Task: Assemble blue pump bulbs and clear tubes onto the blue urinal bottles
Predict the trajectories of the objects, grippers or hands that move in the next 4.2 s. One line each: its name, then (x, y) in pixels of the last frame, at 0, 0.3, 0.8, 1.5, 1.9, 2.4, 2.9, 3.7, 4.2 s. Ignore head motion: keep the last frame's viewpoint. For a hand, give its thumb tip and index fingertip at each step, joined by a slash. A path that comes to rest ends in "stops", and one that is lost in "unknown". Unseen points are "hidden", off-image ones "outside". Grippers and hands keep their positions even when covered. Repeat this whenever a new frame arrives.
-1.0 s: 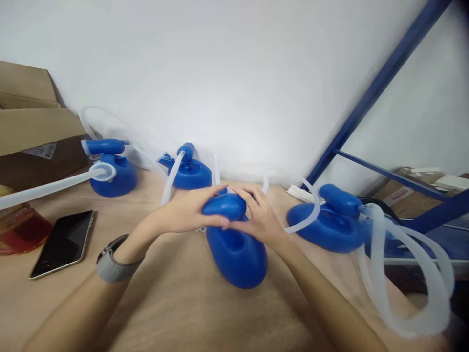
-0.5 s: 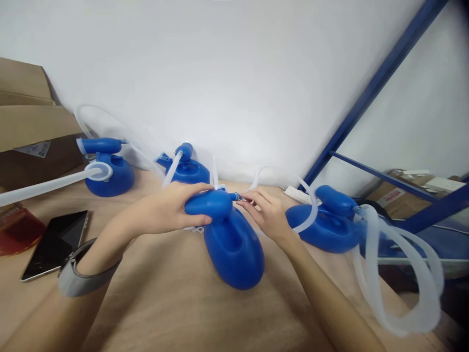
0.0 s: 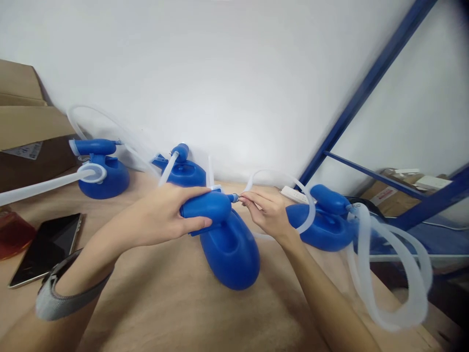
blue pump bulb with bracket: (207, 208) (214, 211) (211, 216) (220, 218) (161, 220) (166, 216) (168, 210) stops
blue urinal bottle: (232, 251) (232, 251) (232, 251) (232, 251) (229, 247) (230, 248) (236, 263) (237, 265) (240, 236)
clear corrugated tube: (306, 193) (309, 195) (313, 193) (327, 210) (317, 199) (305, 198) (287, 188) (291, 197) (279, 192)
left hand: (216, 219)/(215, 194) (224, 216)/(216, 204) (224, 228)/(222, 197) (219, 212)/(215, 191) (169, 214)/(167, 204) (178, 204)/(182, 192) (219, 202)/(220, 194) (198, 182)/(193, 174) (221, 209)/(195, 211)
right hand: (242, 197)/(236, 198) (250, 200)/(240, 196) (237, 219)/(230, 188) (255, 191)/(277, 204) (219, 221)/(222, 196) (221, 223)/(220, 189) (227, 238)/(216, 205) (225, 251)/(217, 220) (240, 221)/(227, 210)

